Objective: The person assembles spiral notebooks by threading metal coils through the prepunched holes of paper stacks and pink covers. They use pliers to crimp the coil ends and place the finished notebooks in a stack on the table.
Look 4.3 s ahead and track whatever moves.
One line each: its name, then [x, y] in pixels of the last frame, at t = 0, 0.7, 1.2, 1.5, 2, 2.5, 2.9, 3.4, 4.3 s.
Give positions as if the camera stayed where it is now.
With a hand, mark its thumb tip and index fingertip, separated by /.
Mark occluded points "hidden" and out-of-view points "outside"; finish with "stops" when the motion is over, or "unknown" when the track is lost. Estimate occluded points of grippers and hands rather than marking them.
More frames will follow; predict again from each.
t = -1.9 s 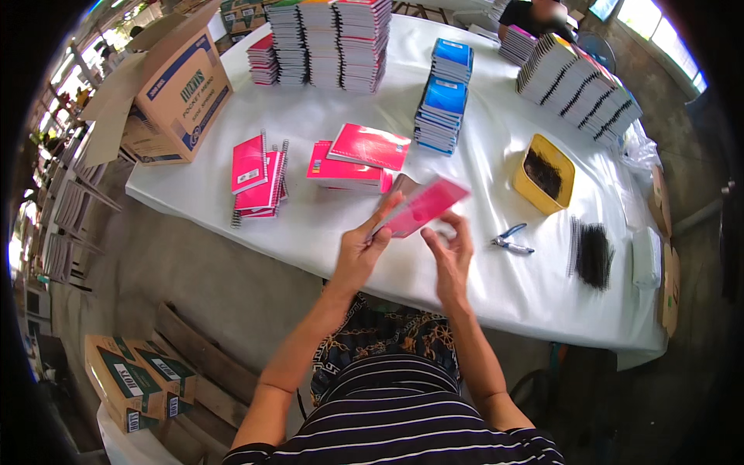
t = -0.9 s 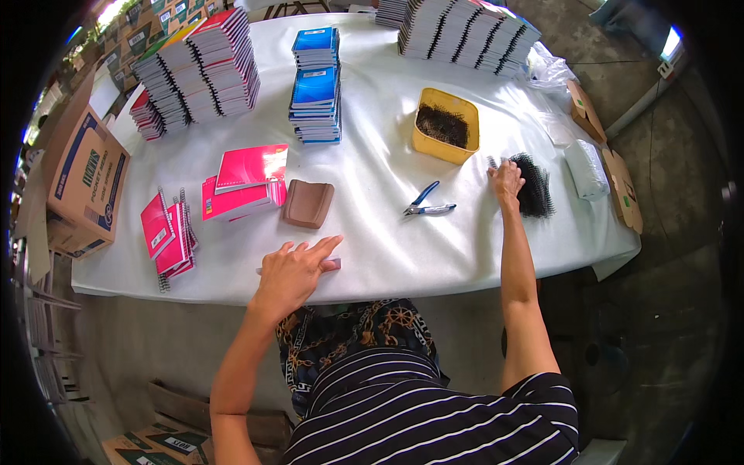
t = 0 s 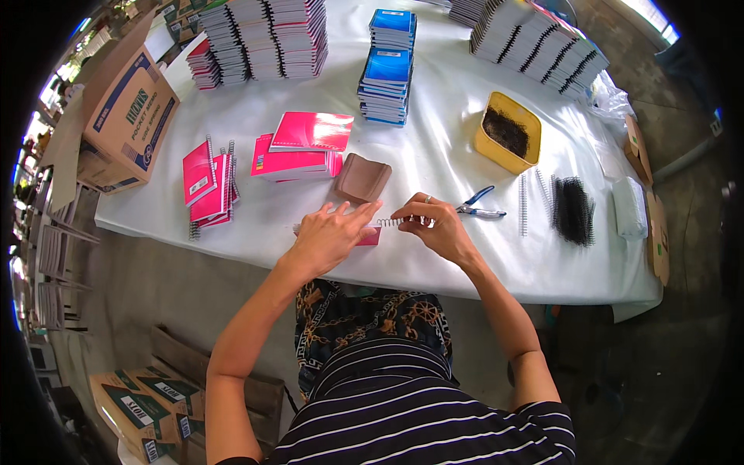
pink notebook: [339, 235] [337, 238] [345, 245] [345, 239] [348, 236] [353, 235] [355, 242] [367, 239] [344, 235]
brown rubber pad: [363, 179] [363, 179] [385, 183] [398, 224] [404, 219] [394, 220] [388, 224] [390, 221] [384, 199]
black spiral coil: [409, 221] [413, 234] [413, 245] [415, 246] [421, 244] [400, 234] [390, 247] [385, 240] [372, 225]
left hand: [370, 230]/[379, 197] [378, 247]/[385, 213] [371, 249]/[367, 207] [363, 249]/[362, 216] [364, 242]/[365, 205] [366, 246]/[370, 195] [350, 243]/[359, 205] [364, 243]/[345, 177] [347, 231]/[353, 200]
right hand: [401, 228]/[394, 217] [389, 237]/[395, 231] [384, 207]/[378, 180] [411, 231]/[388, 219] [433, 220]/[391, 210] [413, 224]/[383, 213] [404, 229]/[376, 217] [410, 223]/[379, 212] [357, 226]/[357, 218]

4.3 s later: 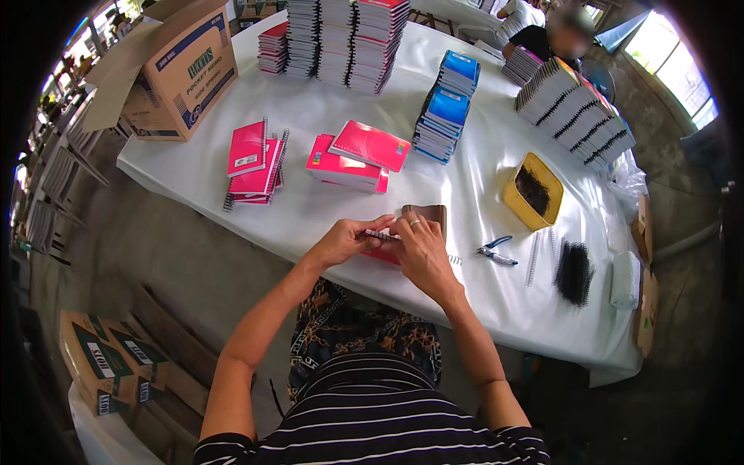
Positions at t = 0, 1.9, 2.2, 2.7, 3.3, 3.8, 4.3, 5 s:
pink notebook: [381, 246] [394, 204] [262, 103] [216, 124] [243, 160] stops
pink notebook: [371, 145] [371, 145] [371, 145] [371, 145] [357, 142] [377, 145] [383, 248] [381, 249]
blue-handled pliers: [495, 251] [417, 269] [493, 233] [495, 240] stops
black spiral coil: [407, 244] [414, 207] [267, 99] [218, 122] [256, 163] [264, 159] stops
left hand: [382, 244]/[390, 218] [385, 219]/[399, 189] [261, 126]/[245, 93] [206, 117]/[213, 105] [232, 156]/[223, 137] [329, 158]/[300, 109] [369, 255]/[372, 234] [364, 256]/[365, 235]
right hand: [392, 242]/[394, 234] [425, 244]/[421, 264] [480, 229]/[489, 219] [246, 137]/[235, 115] [372, 142]/[395, 127] [388, 156]/[396, 141] [528, 241]/[555, 232] [566, 272]/[580, 275]

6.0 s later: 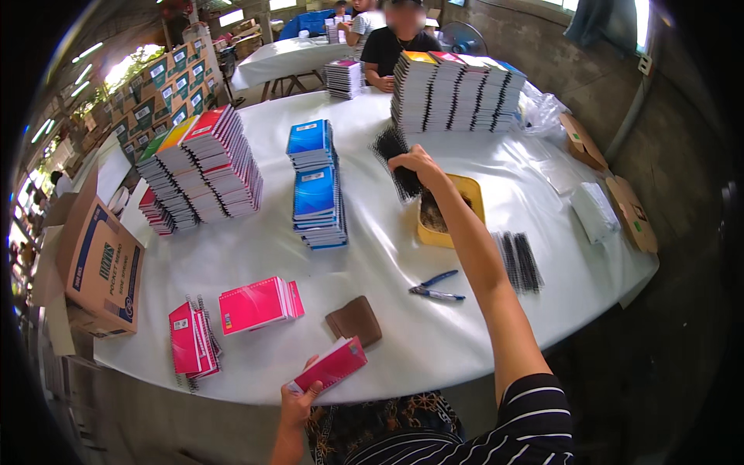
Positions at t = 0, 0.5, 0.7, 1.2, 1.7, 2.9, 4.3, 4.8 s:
pink notebook: [329, 367] [332, 365] [329, 363] [338, 374] [331, 379] [308, 360] [321, 370] [327, 364]
bundle of black coils: [399, 164] [382, 150] [371, 174] stops
left hand: [321, 382]/[313, 362] [325, 383]/[322, 365] [318, 380]/[319, 363] [332, 379]/[299, 335] [334, 371]/[312, 332] [299, 364]/[301, 342] [314, 374]/[280, 327] [348, 363]/[320, 321]
right hand: [387, 167]/[407, 159] [383, 174]/[391, 150] [381, 237]/[377, 220] [353, 370]/[356, 358] [347, 362]/[345, 356] [364, 333]/[355, 322] [343, 358]/[344, 348] [348, 356]/[347, 344]

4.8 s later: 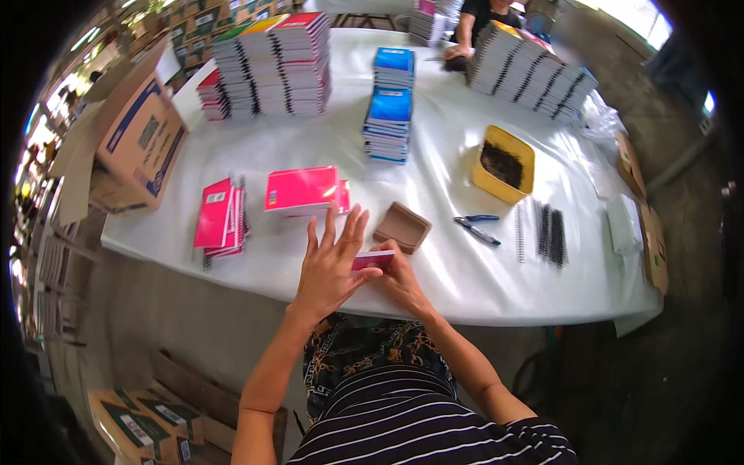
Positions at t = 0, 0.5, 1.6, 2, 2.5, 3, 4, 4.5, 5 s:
brown rubber pad: [402, 228] [402, 228] [402, 228] [402, 228] [424, 212] [404, 258] [381, 244] [402, 237] [399, 242]
black spiral coil: [520, 232] [525, 223] [413, 250] [427, 250] [424, 260] [418, 270] [391, 266] [401, 259] [401, 263]
left hand: [378, 265]/[366, 213] [369, 267]/[386, 245] [379, 266]/[383, 237] [377, 267]/[381, 235] [391, 283]/[397, 249] [363, 277]/[366, 236] [356, 260]/[341, 202] [370, 255]/[327, 198] [367, 258]/[352, 212]
right hand: [371, 267]/[374, 255] [522, 216]/[534, 212] [410, 258]/[407, 248] [408, 262]/[412, 251] [429, 232]/[426, 205] [414, 264]/[391, 252] [399, 248]/[381, 235] [423, 234]/[395, 229] [410, 240]/[389, 235]

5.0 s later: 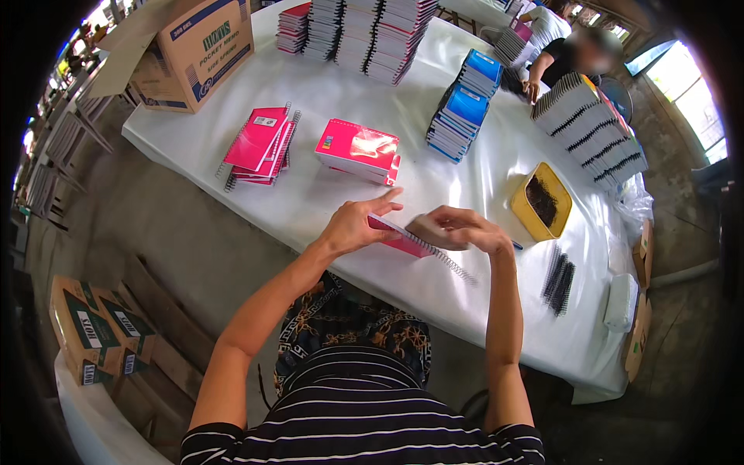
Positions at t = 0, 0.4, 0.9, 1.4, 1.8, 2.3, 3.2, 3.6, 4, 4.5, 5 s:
pink notebook: [398, 235] [401, 236] [390, 241] [389, 239] [390, 236] [392, 245] [392, 236] [388, 237] [391, 238] [403, 209] [390, 200]
brown rubber pad: [437, 232] [422, 220] [422, 228] [434, 224] [421, 228] [424, 234] [424, 211] stops
blue-handled pliers: [515, 248] [515, 248] [515, 248] [515, 248] [515, 248] [515, 248] [515, 248] [515, 248] [515, 248] [493, 250] [411, 250]
black spiral coil: [437, 252] [446, 245] [428, 258] [432, 253] [426, 241] [425, 255] [409, 229] [412, 235] [412, 235] [408, 207] [402, 204]
left hand: [398, 236]/[400, 188] [394, 241]/[405, 222] [384, 244]/[393, 196] [386, 243]/[383, 189] [388, 237]/[385, 190] [386, 242]/[390, 201] [376, 231]/[386, 202] [372, 234]/[392, 205] [381, 235]/[391, 201] [388, 228]/[393, 197] [378, 228]/[397, 195]
right hand: [449, 235]/[427, 222] [415, 243]/[423, 233] [438, 231]/[437, 209] [447, 237]/[429, 213] [442, 239]/[424, 228] [438, 246]/[417, 229] [396, 238]/[405, 218] [388, 234]/[390, 225] [391, 236]/[387, 222] [488, 257]/[499, 245] [401, 260]/[410, 239]

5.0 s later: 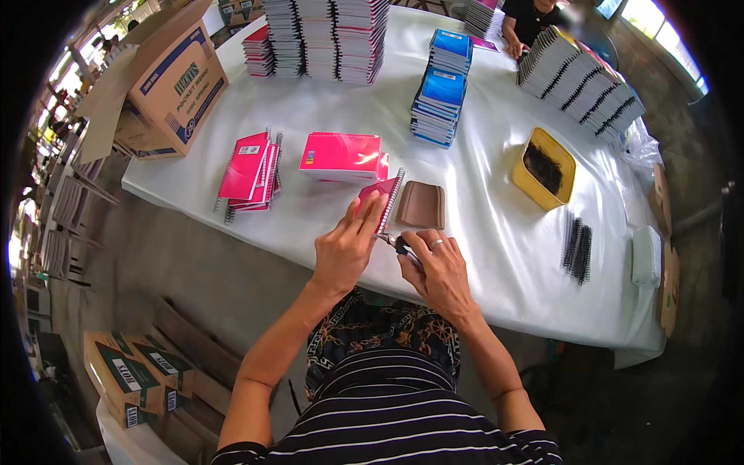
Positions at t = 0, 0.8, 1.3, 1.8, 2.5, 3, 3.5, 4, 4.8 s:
pink notebook: [378, 202] [245, 164] stops
pink notebook: [341, 153] [341, 153] [361, 144] [383, 242] [385, 240] [377, 242] [376, 242] [374, 240] [384, 245]
brown rubber pad: [421, 205] [421, 205] [421, 205] [421, 205] [421, 205] [421, 205] [421, 205] [416, 204] [427, 241]
blue-handled pliers: [403, 249] [492, 226] stops
black spiral coil: [391, 203] [260, 159] stops
black spiral coil: hidden hidden hidden hidden [572, 231] [438, 235] [435, 239] [445, 261] [445, 258]
left hand: [374, 231]/[384, 196] [264, 196]/[256, 156] [322, 181]/[289, 139] [372, 238]/[334, 186] [402, 252]/[414, 221] [400, 243]/[413, 215] [401, 243]/[415, 211] [410, 262]/[426, 227] [409, 256]/[409, 213]
right hand: [402, 259]/[406, 237] [433, 191]/[441, 184] [384, 144]/[391, 144] [400, 251]/[405, 242] [568, 217]/[571, 219] [439, 243]/[439, 229] [435, 244]/[437, 234] [427, 231]/[422, 202] [441, 245]/[422, 232]

